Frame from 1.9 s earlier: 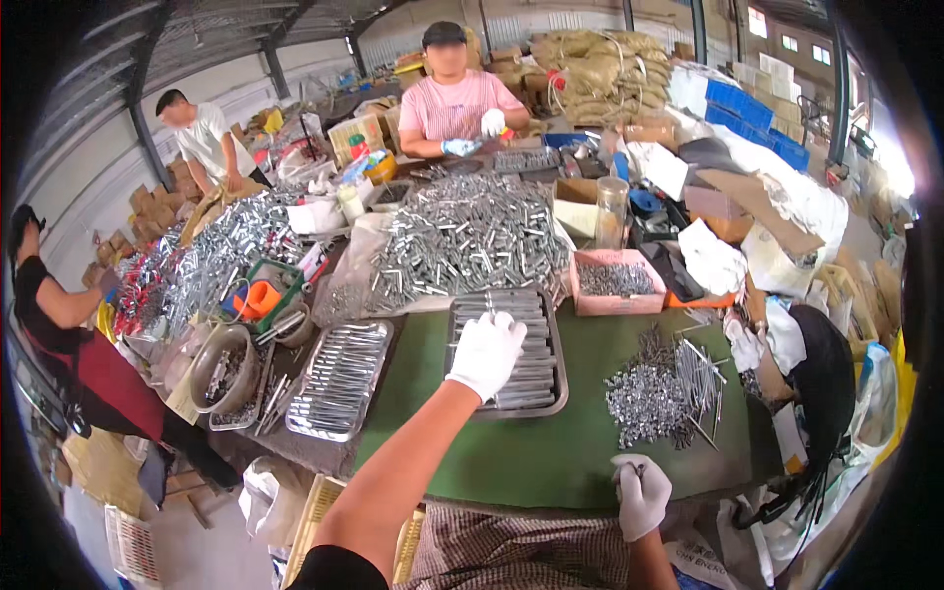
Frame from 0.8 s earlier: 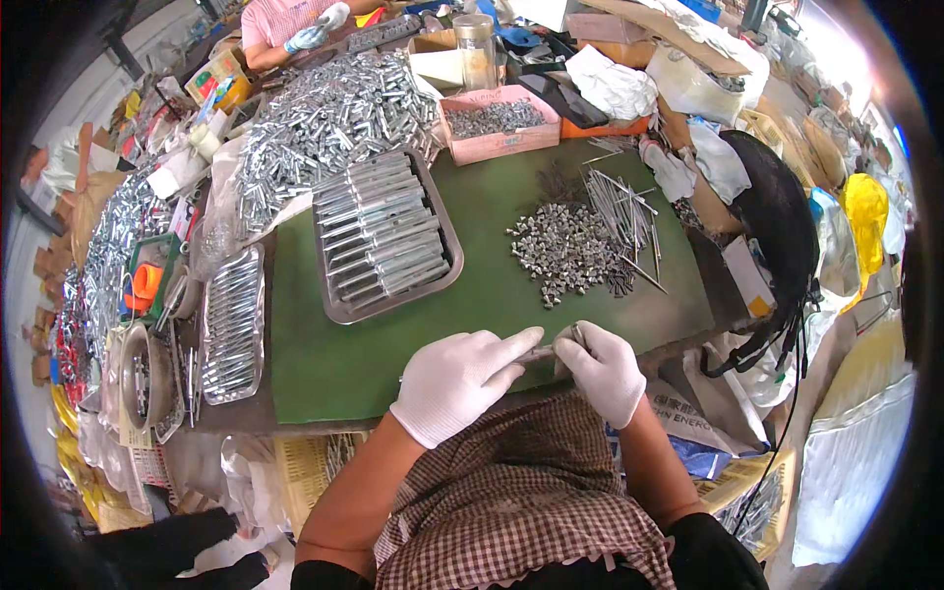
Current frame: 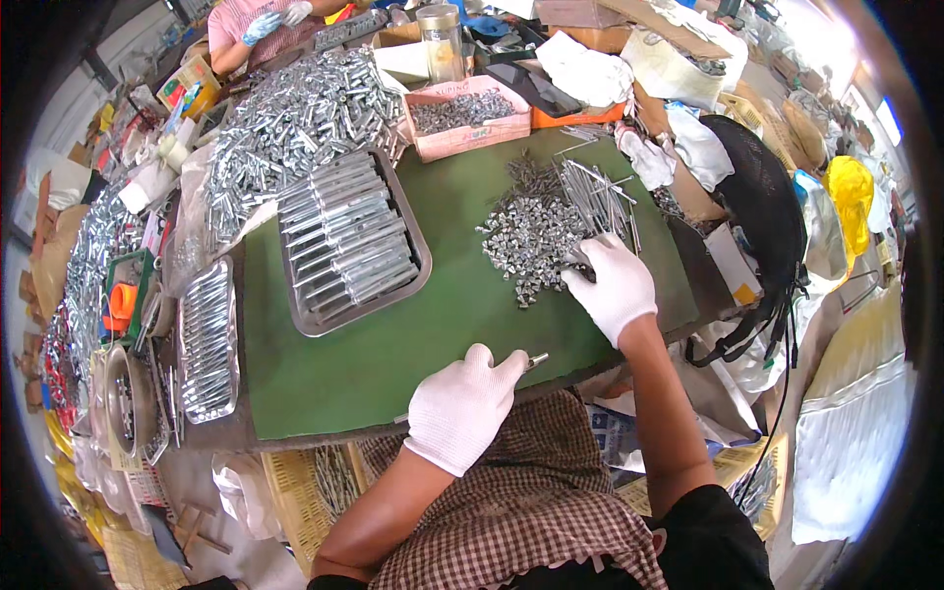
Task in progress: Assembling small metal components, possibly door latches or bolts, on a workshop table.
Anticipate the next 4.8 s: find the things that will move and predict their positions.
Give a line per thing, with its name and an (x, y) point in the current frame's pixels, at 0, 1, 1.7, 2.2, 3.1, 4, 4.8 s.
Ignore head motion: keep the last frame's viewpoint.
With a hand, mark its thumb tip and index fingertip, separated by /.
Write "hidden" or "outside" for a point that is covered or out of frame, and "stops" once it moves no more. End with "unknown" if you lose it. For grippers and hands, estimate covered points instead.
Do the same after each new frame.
small metal pin tool: (580, 267) (580, 284) (553, 359) (587, 307) (580, 340) (548, 339) (555, 328)
left hand: (506, 380)/(515, 362) (504, 378)/(514, 361) (509, 381)/(517, 357) (507, 378)/(520, 354) (518, 370)/(509, 366) (373, 266)/(366, 242) (485, 367)/(491, 331)
right hand: (572, 267)/(579, 260) (568, 285)/(579, 280) (545, 365)/(552, 358) (607, 276)/(580, 327) (597, 303)/(565, 355) (549, 300)/(521, 305) (540, 324)/(522, 331)

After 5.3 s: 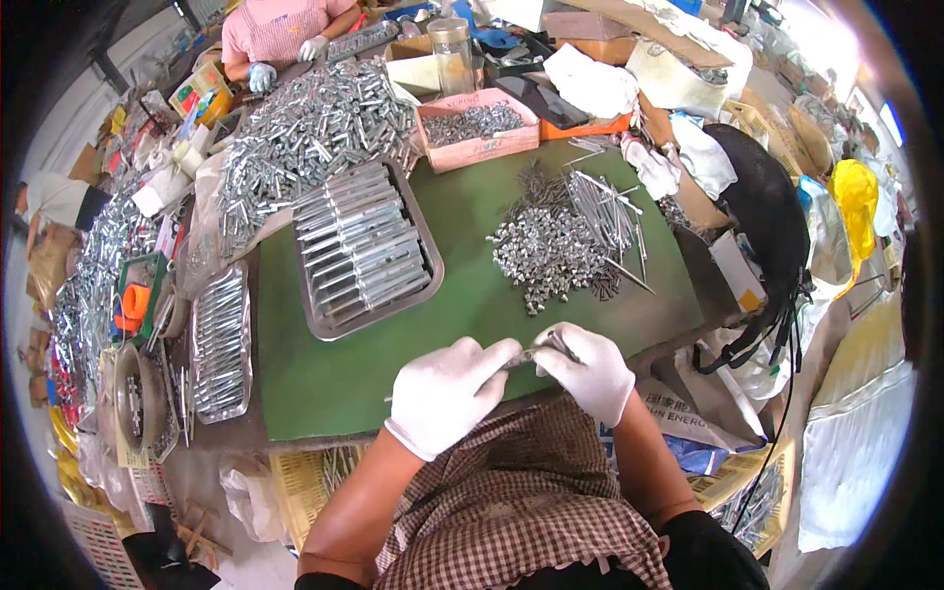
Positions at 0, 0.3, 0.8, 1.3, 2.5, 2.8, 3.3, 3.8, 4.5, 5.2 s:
silver latch bolt assembly: (479, 369) (478, 385) (479, 388) (484, 387) (494, 387) (494, 391) (484, 383) (498, 382) hidden hidden
small metal pin tool: (563, 348) (582, 284) (582, 301) (581, 317) (560, 364) (566, 361) (591, 305) (582, 346) (564, 344) (560, 332)
left hand: (496, 372)/(510, 356) (501, 377)/(511, 361) (503, 380)/(510, 362) (516, 374)/(520, 363) (524, 378)/(528, 358) (523, 384)/(533, 359) (516, 379)/(529, 352) (527, 371)/(519, 369) (391, 321)/(389, 294) (475, 307)/(485, 291)
right hand: (539, 354)/(541, 354) (572, 284)/(566, 276) (554, 310)/(547, 301) (568, 318)/(564, 307) (554, 366)/(555, 356) (552, 369)/(562, 361) (606, 277)/(584, 316) (595, 303)/(572, 357) (562, 312)/(538, 293) (549, 333)/(530, 319)

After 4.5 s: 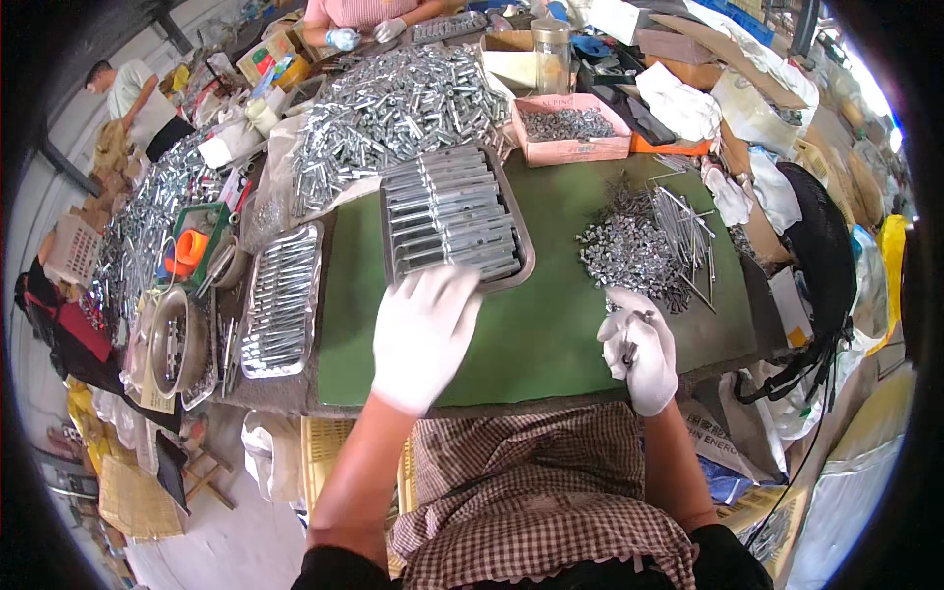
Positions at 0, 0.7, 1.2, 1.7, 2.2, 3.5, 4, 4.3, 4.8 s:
silver latch bolt assembly: hidden (518, 291) (549, 361) (548, 381) (545, 380) (547, 385) stops
small metal pin tool: (631, 348) (629, 336) (635, 349) (651, 258) (622, 359) (623, 366) (647, 338) (665, 335) (665, 333)
left hand: (470, 302)/(473, 276) (556, 299)/(567, 286) (571, 371)/(586, 348) (573, 379)/(586, 363) (578, 380)/(587, 361) (582, 381)/(590, 362) (578, 382)/(594, 358) (583, 381)/(596, 359) (589, 374)/(582, 366)
right hand: (635, 317)/(612, 295) (622, 335)/(602, 320) (616, 345)/(609, 365) (651, 259)/(648, 253) (610, 365)/(614, 353) (616, 372)/(619, 362) (625, 345)/(623, 331) (679, 306)/(656, 347) (682, 307)/(658, 353)

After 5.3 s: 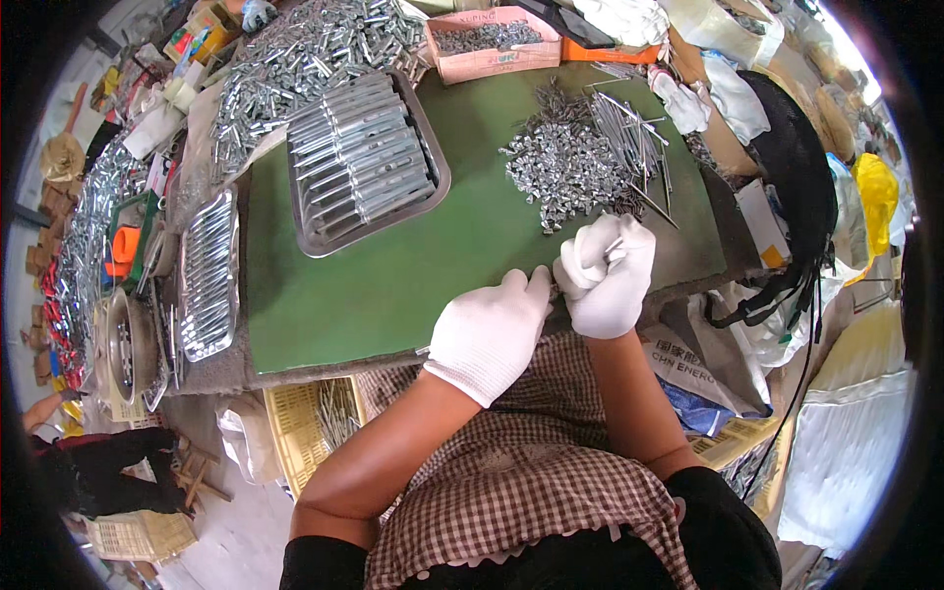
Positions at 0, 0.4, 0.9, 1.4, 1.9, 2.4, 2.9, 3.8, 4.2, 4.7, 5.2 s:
silver latch bolt assembly: (493, 322) (496, 321) (348, 419) hidden hidden hidden hidden hidden hidden hidden hidden
silver latch bolt assembly: hidden hidden hidden (337, 118) (412, 198) (480, 292) (494, 315) stops
small metal pin tool: (614, 246) (596, 274) (610, 231) (575, 271) (580, 270) (584, 268) (616, 199) (624, 217) (593, 221) (571, 292) (611, 249)
left hand: (540, 309)/(536, 282) (534, 310)/(529, 297) (372, 413)/(359, 387) (378, 132)/(374, 114) (448, 209)/(456, 179) (503, 302)/(523, 274) (523, 310)/(536, 290) (525, 307)/(535, 286) (527, 305)/(538, 285) (528, 307)/(539, 283) (528, 307)/(548, 280)
right hand: (634, 214)/(606, 265) (604, 240)/(573, 284) (607, 229)/(589, 228) (580, 230)/(551, 231) (575, 234)/(546, 233) (557, 275)/(555, 283) (601, 197)/(604, 190) (604, 215)/(612, 213) (579, 221)/(591, 218) (569, 295)/(569, 284) (610, 225)/(581, 244)

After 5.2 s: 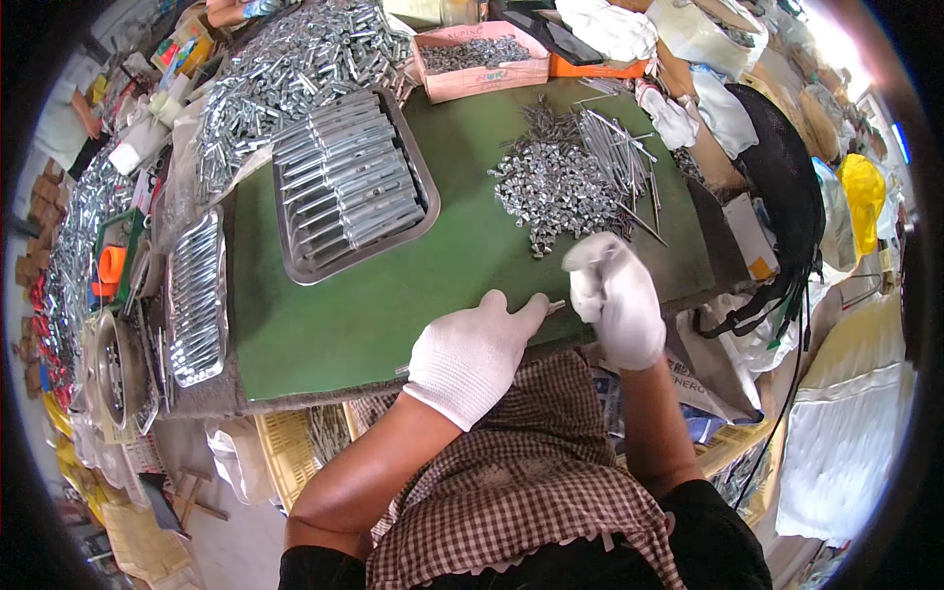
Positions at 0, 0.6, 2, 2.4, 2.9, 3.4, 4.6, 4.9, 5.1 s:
silver latch bolt assembly: hidden hidden (423, 257) (466, 317) (476, 338) stops
small metal pin tool: (602, 273) (606, 290) hidden (565, 288) (614, 230) (560, 311) (554, 311) (564, 305) (563, 312)
left hand: (519, 331)/(538, 303) (536, 313)/(528, 310) (461, 271)/(474, 241) (488, 324)/(501, 297) (503, 330)/(516, 314) (509, 329)/(521, 308) (510, 329)/(520, 307) (512, 334)/(521, 304) (514, 336)/(525, 302)
right hand: (601, 249)/(571, 268) (634, 250)/(595, 308) (552, 270)/(527, 259) (534, 295)/(538, 309) (608, 234)/(604, 220) (546, 317)/(550, 302) (553, 313)/(554, 302) (552, 314)/(560, 304) (549, 320)/(562, 308)

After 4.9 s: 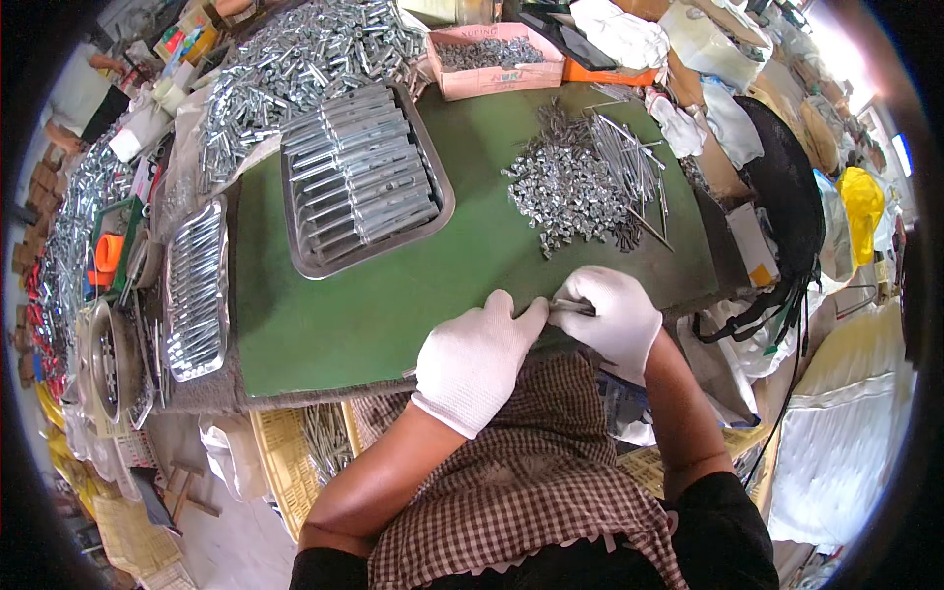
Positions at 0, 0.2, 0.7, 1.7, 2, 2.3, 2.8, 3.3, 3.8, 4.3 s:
silver latch bolt assembly: (484, 341) (484, 339) (485, 341) (334, 438) hidden hidden hidden hidden hidden hidden
silver latch bolt assembly: hidden hidden hidden hidden hidden (346, 131) (482, 292) (479, 324) (496, 342) (495, 340)
small metal pin tool: (572, 307) (571, 313) (607, 276) (614, 272) (585, 260) (566, 263) (579, 274) (574, 295) (584, 195) (584, 200)
left hand: (520, 334)/(530, 304) (522, 336)/(534, 303) (520, 332)/(535, 307) (351, 434)/(343, 412) (376, 254)/(384, 226) (380, 158)/(372, 141) (506, 312)/(514, 273) (501, 328)/(521, 309) (527, 335)/(541, 316) (527, 334)/(538, 314)
right hand: (560, 315)/(568, 305) (557, 321)/(570, 309) (630, 239)/(602, 285) (638, 244)/(607, 284) (567, 266)/(545, 259) (553, 266)/(527, 259) (573, 268)/(539, 266) (552, 300)/(552, 309) (583, 197)/(582, 189) (581, 202)/(583, 195)

